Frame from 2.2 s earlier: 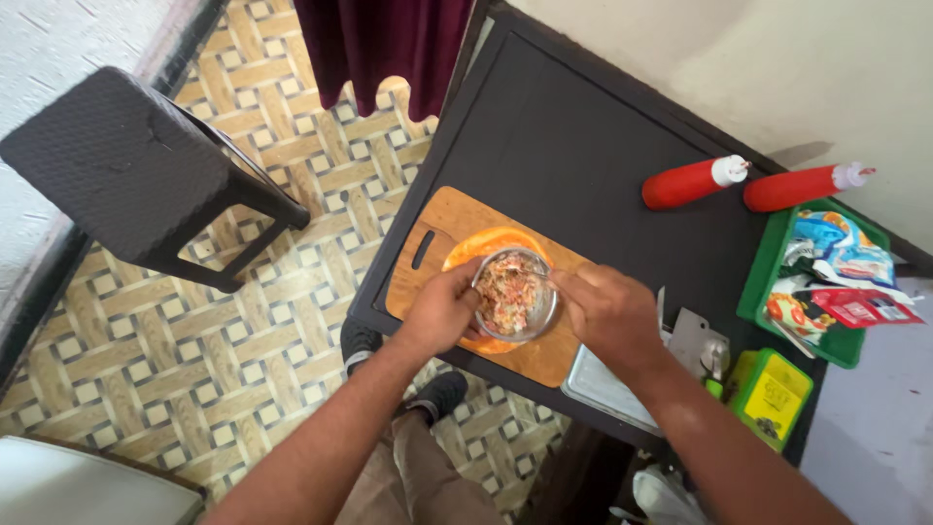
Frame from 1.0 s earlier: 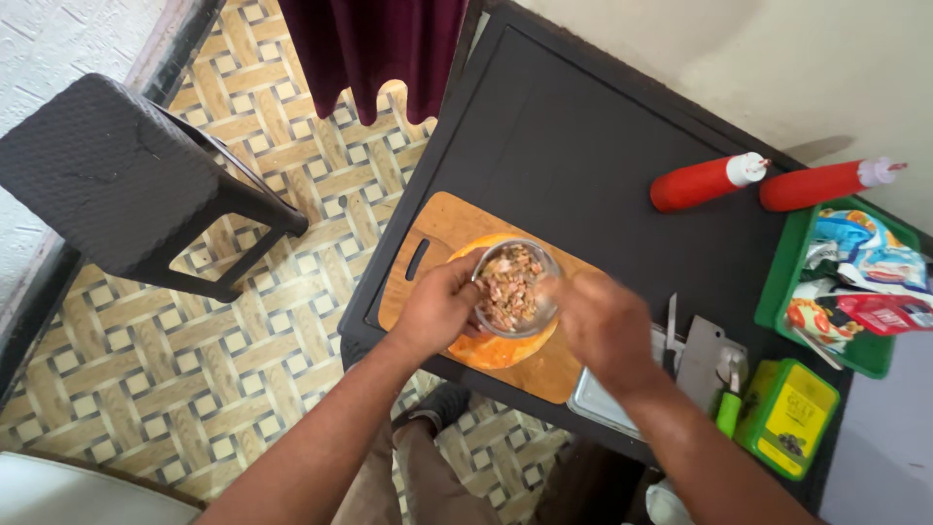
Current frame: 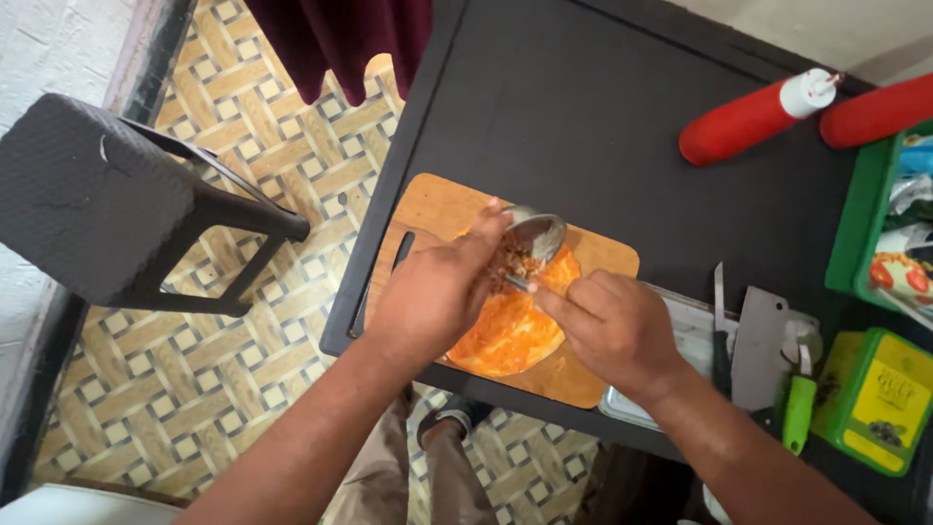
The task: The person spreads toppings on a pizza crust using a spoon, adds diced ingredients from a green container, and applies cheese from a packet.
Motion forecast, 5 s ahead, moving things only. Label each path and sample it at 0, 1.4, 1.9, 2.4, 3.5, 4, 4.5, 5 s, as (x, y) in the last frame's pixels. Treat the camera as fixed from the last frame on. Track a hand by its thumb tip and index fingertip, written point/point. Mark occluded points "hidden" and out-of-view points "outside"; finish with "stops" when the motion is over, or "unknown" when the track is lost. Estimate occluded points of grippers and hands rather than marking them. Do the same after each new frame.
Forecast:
small steel bowl: (525, 245) (517, 247) (522, 256) (516, 216) (524, 230) (476, 175) (531, 132) (531, 132)
metal spoon: (520, 283) (542, 318) (531, 329) hidden (556, 272) (540, 336) (567, 295) (585, 337)
chopped topping mixture: (513, 262) (502, 312) (514, 302) (502, 302) (502, 302) (499, 307) (507, 302) (505, 299)
left hand: (486, 268)/(502, 218) (469, 303)/(486, 259) (468, 314)/(487, 262) (460, 234)/(473, 173) (459, 278)/(493, 217) (434, 188)/(444, 147) (414, 202)/(408, 153) (389, 247)/(362, 218)
right hand: (565, 309)/(535, 292) (559, 348)/(549, 337) (550, 349)/(535, 348) (606, 233)/(598, 205) (588, 304)/(585, 284) (565, 354)/(576, 352) (593, 307)/(598, 307) (610, 342)/(608, 345)

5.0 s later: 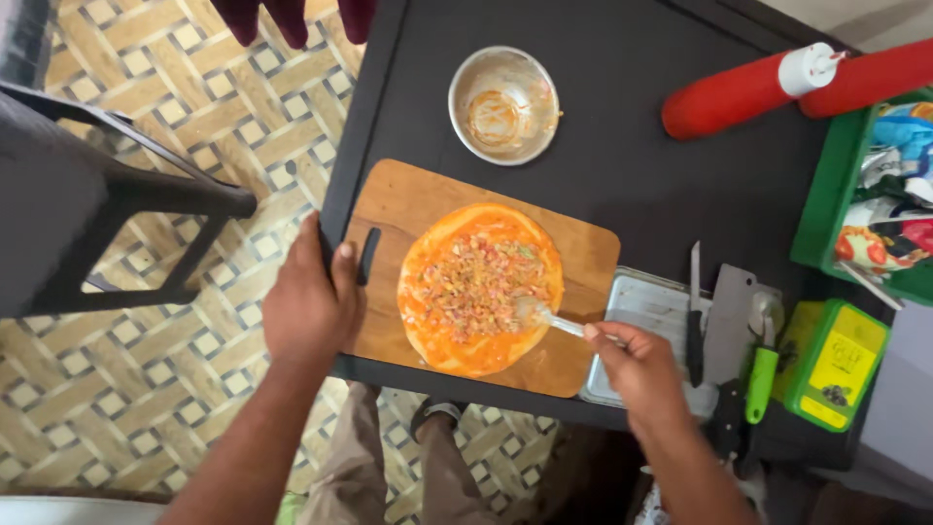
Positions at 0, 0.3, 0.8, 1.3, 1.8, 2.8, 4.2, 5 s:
metal spoon: (563, 324) (531, 327) (505, 272) (509, 316) (527, 341) (528, 280) (482, 329) (533, 286)
right hand: (588, 331)/(585, 331) (556, 335)/(556, 332) (529, 272)/(535, 266) (535, 318)/(536, 311) (556, 351)/(556, 344) (552, 293)/(557, 284) (508, 341)/(511, 335) (555, 293)/(565, 292)

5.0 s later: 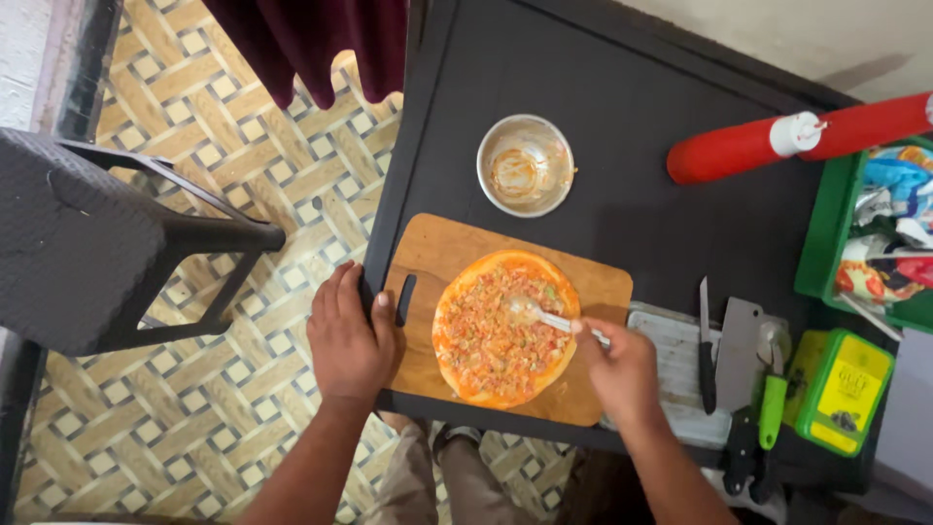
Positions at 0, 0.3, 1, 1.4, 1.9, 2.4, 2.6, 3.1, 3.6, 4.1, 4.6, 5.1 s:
metal spoon: (554, 321) (592, 309) (580, 374) (568, 386) (575, 299) (557, 301) (553, 321) (523, 308) (533, 345) (554, 378) (569, 334) (576, 368)
chopped topping mixture: (504, 330) (505, 332) (502, 330) (507, 331) (507, 332) (519, 339) (518, 338) (515, 349) (520, 333) (517, 329) (505, 335) (500, 331)
left hand: (382, 297)/(355, 265) (380, 296)/(355, 265) (383, 305)/(360, 275) (392, 309)/(367, 281) (391, 316)/(366, 292) (394, 319)/(368, 293) (392, 318)/(366, 293) (392, 318)/(367, 293) (384, 320)/(362, 294) (381, 314)/(357, 284) (382, 313)/(360, 280) (382, 311)/(362, 276)
right hand: (576, 327)/(584, 324) (617, 318)/(615, 314) (609, 397)/(598, 406) (599, 402)/(594, 395) (598, 304)/(594, 300) (580, 308)/(577, 305) (574, 335)/(575, 332) (538, 318)/(545, 305) (543, 355)/(547, 350) (569, 387)/(571, 385) (592, 344)/(594, 342) (604, 380)/(602, 381)

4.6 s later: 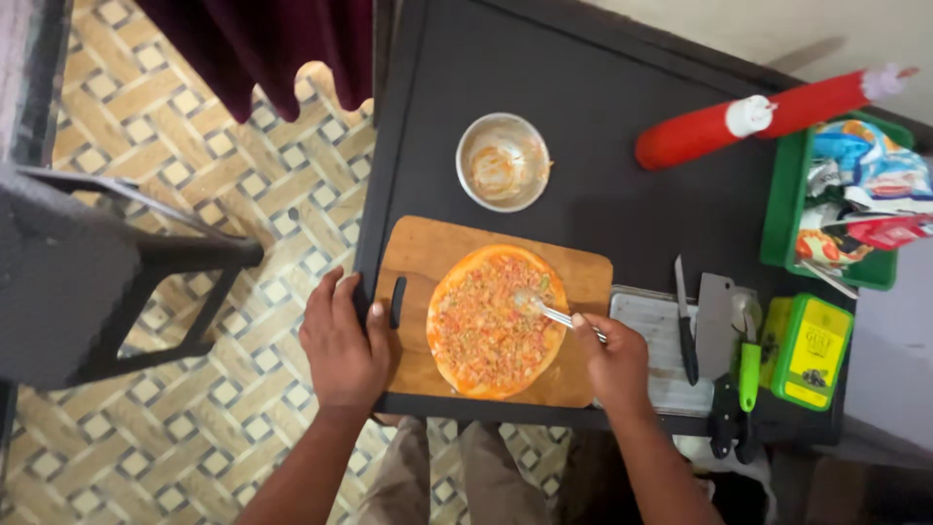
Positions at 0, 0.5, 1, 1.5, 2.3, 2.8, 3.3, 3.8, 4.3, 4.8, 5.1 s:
metal spoon: (555, 315) (567, 347) (556, 386) (562, 294) (495, 274) (498, 206) (524, 201) stops
green plastic container: (803, 350) (803, 350) (803, 350) (803, 350) (803, 350) (803, 350) (803, 350) (805, 383) (636, 332) (556, 311) (545, 308)
green lid with yellow label: (815, 351) (815, 351) (815, 351) (815, 351) (815, 351) (815, 351) (815, 351) (839, 385) (755, 416) (677, 349) (677, 349)
chopped topping mixture: (496, 321) (504, 316) (510, 318) (524, 320) (539, 313) (491, 380) stops
left hand: (377, 309)/(353, 279) (376, 307)/(354, 275) (383, 307)/(359, 275) (378, 301)/(354, 268) (396, 221)/(382, 206) (404, 206)/(387, 195) (635, 313)/(629, 294) (759, 329)/(783, 365) (587, 280)/(632, 294) (504, 259)/(565, 274) (498, 258)/(551, 274)
right hand: (577, 321)/(579, 320) (592, 354)/(590, 356) (583, 400)/(582, 398) (589, 306)/(589, 307) (524, 271)/(526, 266) (550, 217)/(537, 212) (806, 344)/(928, 336) (847, 389)/(889, 345) (839, 429)/(823, 419) (634, 378)/(634, 340) (534, 370)/(516, 321)

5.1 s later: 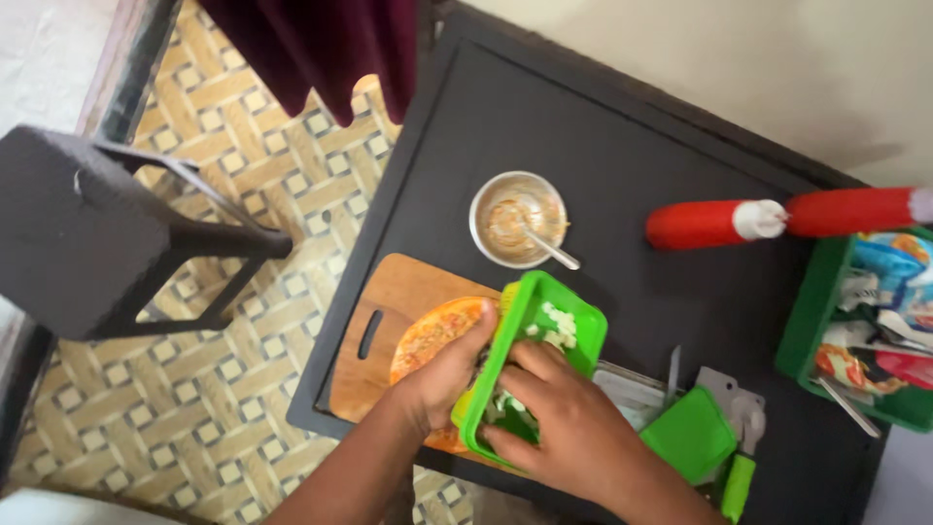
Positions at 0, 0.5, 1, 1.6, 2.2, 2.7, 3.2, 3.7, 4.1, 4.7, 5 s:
green plastic container: (531, 370) (523, 352) (538, 335) (411, 331) (419, 337) (454, 341) (443, 340) (455, 321) (429, 318) (466, 344) (429, 342)
handful of white cubes: hidden (520, 385) (549, 349) (537, 244) (510, 239) stops
handful of white cubes: hidden hidden hidden hidden hidden hidden hidden (524, 319) (534, 248) hidden hidden
left hand: (491, 307)/(546, 335) (470, 289)/(533, 314) (470, 278)/(542, 297) (327, 296)/(415, 286) (331, 302)/(409, 283) (377, 299)/(460, 301) (367, 298)/(451, 301) (369, 284)/(452, 285) (337, 290)/(422, 275) (413, 321)/(463, 321) (375, 321)/(423, 314)
right hand: (490, 440)/(484, 382) (527, 419)/(504, 375) (540, 364)/(529, 339) (542, 243)/(537, 230) (548, 257)/(547, 238) (454, 415)/(422, 398) (448, 404)/(428, 387) (538, 326)/(529, 306) (572, 240)/(563, 231) (442, 381)/(440, 365) (580, 300)/(587, 275)

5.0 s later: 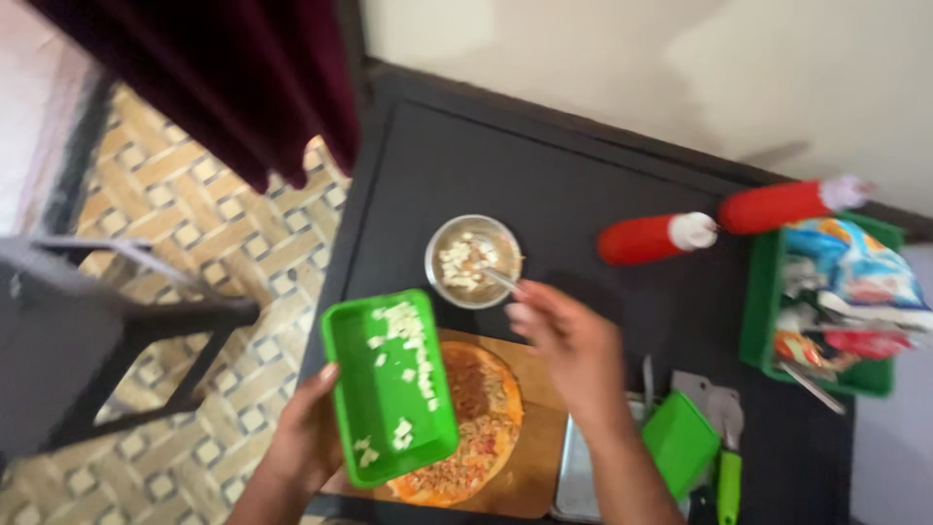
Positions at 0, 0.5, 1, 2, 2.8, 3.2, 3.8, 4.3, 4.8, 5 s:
green plastic container: (389, 386) (550, 427) (636, 435) (653, 428) stops
green lid with yellow label: (675, 445) (635, 447) (645, 435) (662, 426) stops
green and white sauce pouch: hidden hidden hidden (872, 331) (570, 379) (536, 338) (537, 331) (665, 437) outside outside
left hand: (330, 372)/(379, 359) (544, 404)/(557, 378) (634, 408)/(636, 402) (716, 423)/(697, 369) (556, 398)/(560, 359) (506, 329)/(529, 326) (504, 321)/(524, 319) (636, 447)/(647, 432) (813, 343)/(812, 323) (792, 362)/(783, 335)
right hand: (523, 321)/(527, 298) (606, 474)/(691, 469) (616, 497)/(666, 445) (886, 341)/(868, 333) (524, 339)/(515, 320) (467, 305)/(495, 299) (472, 299)/(488, 292) (716, 427)/(716, 431) outside outside

